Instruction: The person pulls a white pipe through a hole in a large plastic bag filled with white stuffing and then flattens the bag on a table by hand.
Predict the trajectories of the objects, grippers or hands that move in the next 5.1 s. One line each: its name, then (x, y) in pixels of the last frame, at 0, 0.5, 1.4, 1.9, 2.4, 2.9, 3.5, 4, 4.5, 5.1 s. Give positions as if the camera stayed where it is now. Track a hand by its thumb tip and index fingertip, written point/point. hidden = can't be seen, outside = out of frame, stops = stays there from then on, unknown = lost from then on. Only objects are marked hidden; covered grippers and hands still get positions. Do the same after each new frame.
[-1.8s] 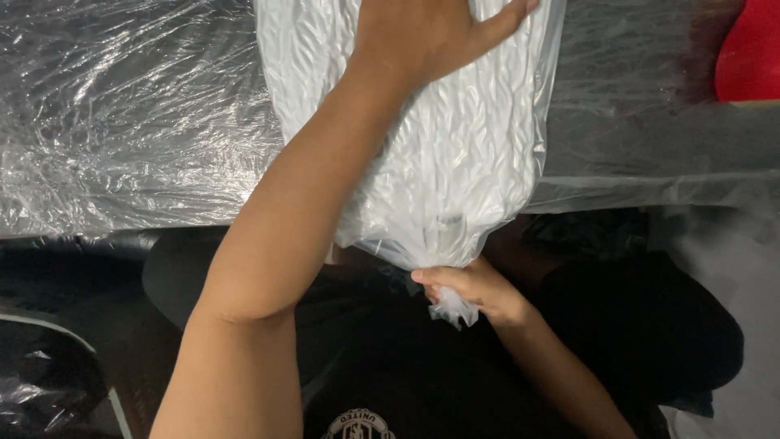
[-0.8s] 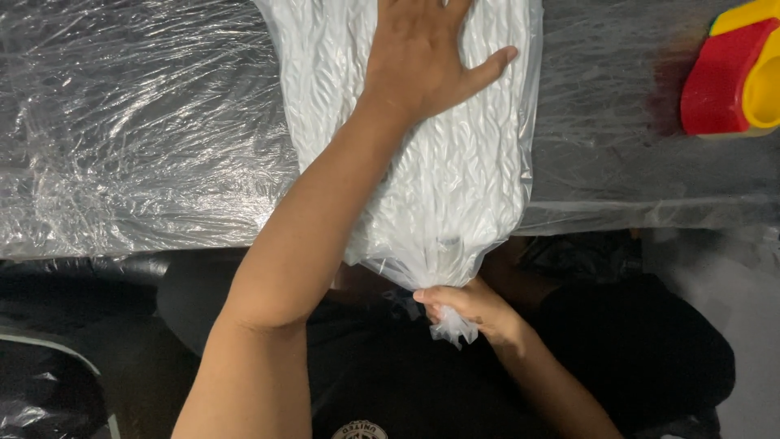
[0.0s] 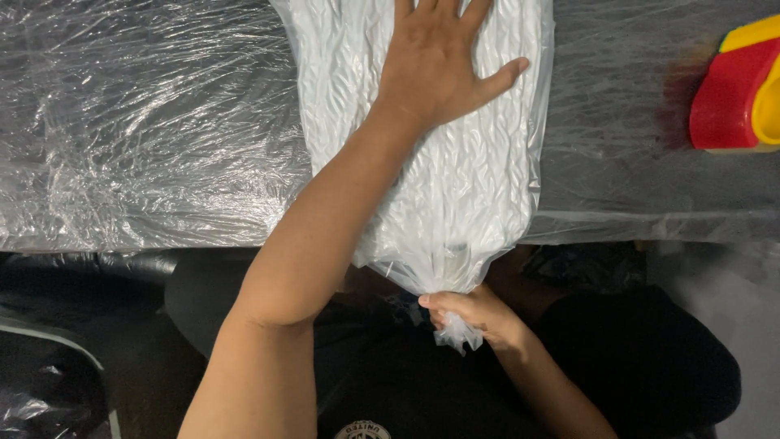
clear plastic bag of white stuffing: (425, 117) (423, 115) (421, 95) (423, 90) (428, 89) (422, 96) (437, 104) (437, 97) stops
left hand: (528, 60)/outside (529, 60)/outside (523, 62)/outside (520, 45)/outside (430, 5)/outside (364, 51)/(289, 35) (403, 148)/(339, 144) (439, 202)/(356, 118) (454, 232)/(410, 134) (543, 172)/(514, 65)
right hand: (420, 300)/(438, 310) (421, 301)/(437, 309) (418, 300)/(438, 312) (419, 299)/(432, 311) (416, 300)/(436, 321) (414, 296)/(433, 318) (421, 289)/(432, 287) (421, 291)/(427, 285) (424, 288)/(424, 283) (417, 293)/(434, 317)

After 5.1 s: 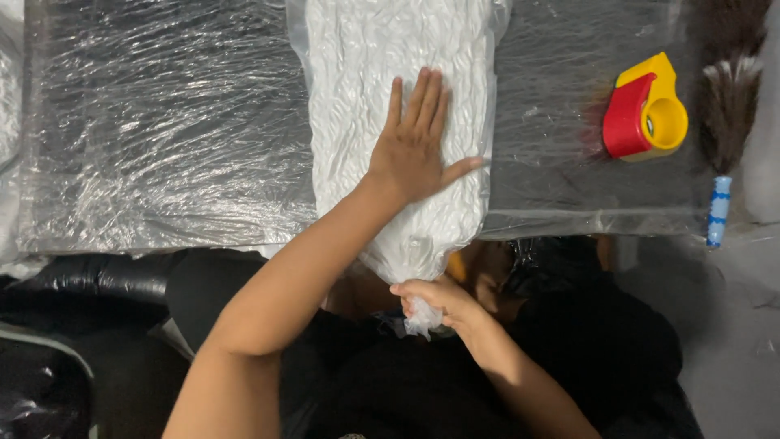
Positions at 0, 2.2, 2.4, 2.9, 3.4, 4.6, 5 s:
left hand: (481, 168)/(453, 93) (368, 19)/outside (335, 111)/(302, 125) (346, 119)/(324, 128) (354, 164)/(300, 142) (413, 181)/(365, 124) (430, 173)/(375, 105)
right hand: (392, 288)/(408, 309) (395, 293)/(408, 305) (397, 294)/(409, 301) (396, 292)/(407, 291) (390, 294)/(402, 291) stops

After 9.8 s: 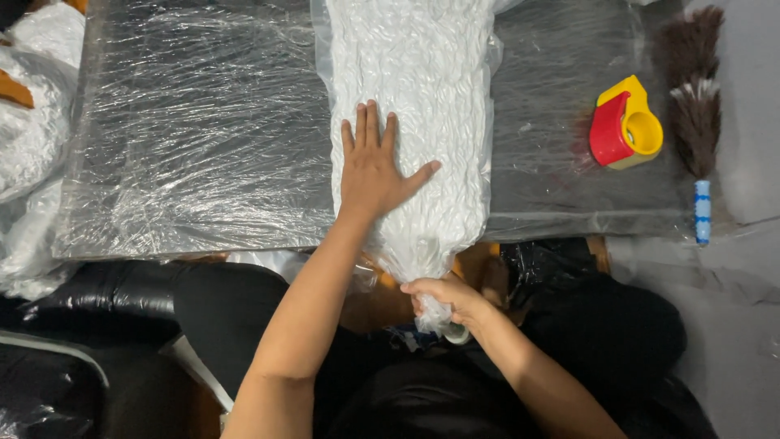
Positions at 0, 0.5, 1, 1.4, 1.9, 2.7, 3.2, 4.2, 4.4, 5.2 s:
clear plastic bag of white stuffing: (411, 122) (412, 119) (411, 121) (416, 122) (415, 126) (429, 122) (428, 118) (414, 135) (415, 132) (418, 127)
white pipe on a vacuum hose: (431, 268) (431, 268) (431, 269) (437, 271) (436, 275) (438, 276) (438, 275) (442, 302) (449, 304) (449, 315)
left hand: (443, 165)/(395, 118) (441, 166)/(394, 119) (361, 108)/(330, 122) (367, 98)/(337, 110) (397, 87)/(358, 54) (462, 42)/outside (465, 42)/outside (390, 197)/(328, 172) (389, 182)/(341, 174) (376, 177)/(367, 194)
right hand: (409, 290)/(414, 289) (406, 290)/(414, 289) (405, 289)/(415, 288) (410, 293)/(420, 291) (409, 297)/(416, 303) (411, 298)/(407, 291) (412, 299)/(423, 308) (412, 296)/(421, 303) (413, 285)/(425, 295) (413, 273)/(428, 272)

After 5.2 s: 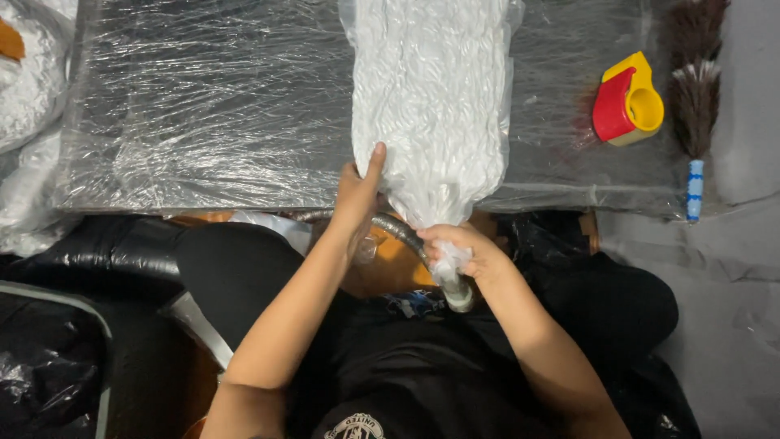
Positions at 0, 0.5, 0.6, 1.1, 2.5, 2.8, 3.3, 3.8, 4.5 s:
clear plastic bag of white stuffing: (430, 85) (430, 80) (429, 77) (426, 82) (424, 101) (424, 101) (430, 82) (426, 74) (423, 71)
white pipe on a vacuum hose: (451, 276) (450, 278) (449, 276) (446, 284) (440, 291) (436, 290) (433, 274) (431, 266) (423, 248)
left hand: (388, 131)/(374, 155) (394, 154)/(373, 161) (396, 174)/(376, 182) (454, 254)/(430, 247) (441, 252)/(423, 245) (449, 260)/(427, 247) (411, 240)/(413, 216) (414, 244)/(416, 227) (439, 260)/(420, 247)
right hand: (417, 234)/(431, 234) (416, 239)/(426, 236) (418, 240)/(426, 235) (406, 235)/(420, 242) (406, 242)/(397, 224) (401, 239)/(402, 228) (411, 197)/(413, 215) (409, 173)/(412, 193) (407, 157)/(410, 174)

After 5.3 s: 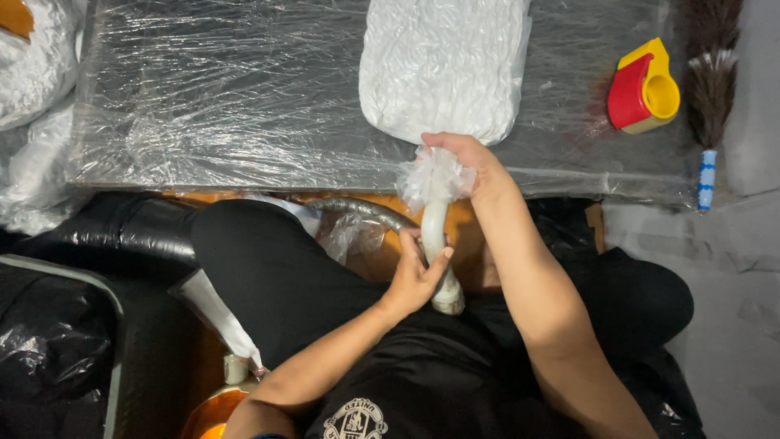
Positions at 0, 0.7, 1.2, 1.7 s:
clear plastic bag of white stuffing: (444, 49) (474, 33) (466, 63) (451, 64)
white pipe on a vacuum hose: (434, 229) (436, 232) (442, 253) (478, 220)
left hand: (449, 252)/(430, 236) (449, 269)/(436, 258) (467, 287)/(444, 279) (502, 237)/(496, 260)
right hand: (427, 141)/(424, 153) (461, 111)/(478, 124) (450, 150)/(460, 142) (448, 155)/(450, 128)

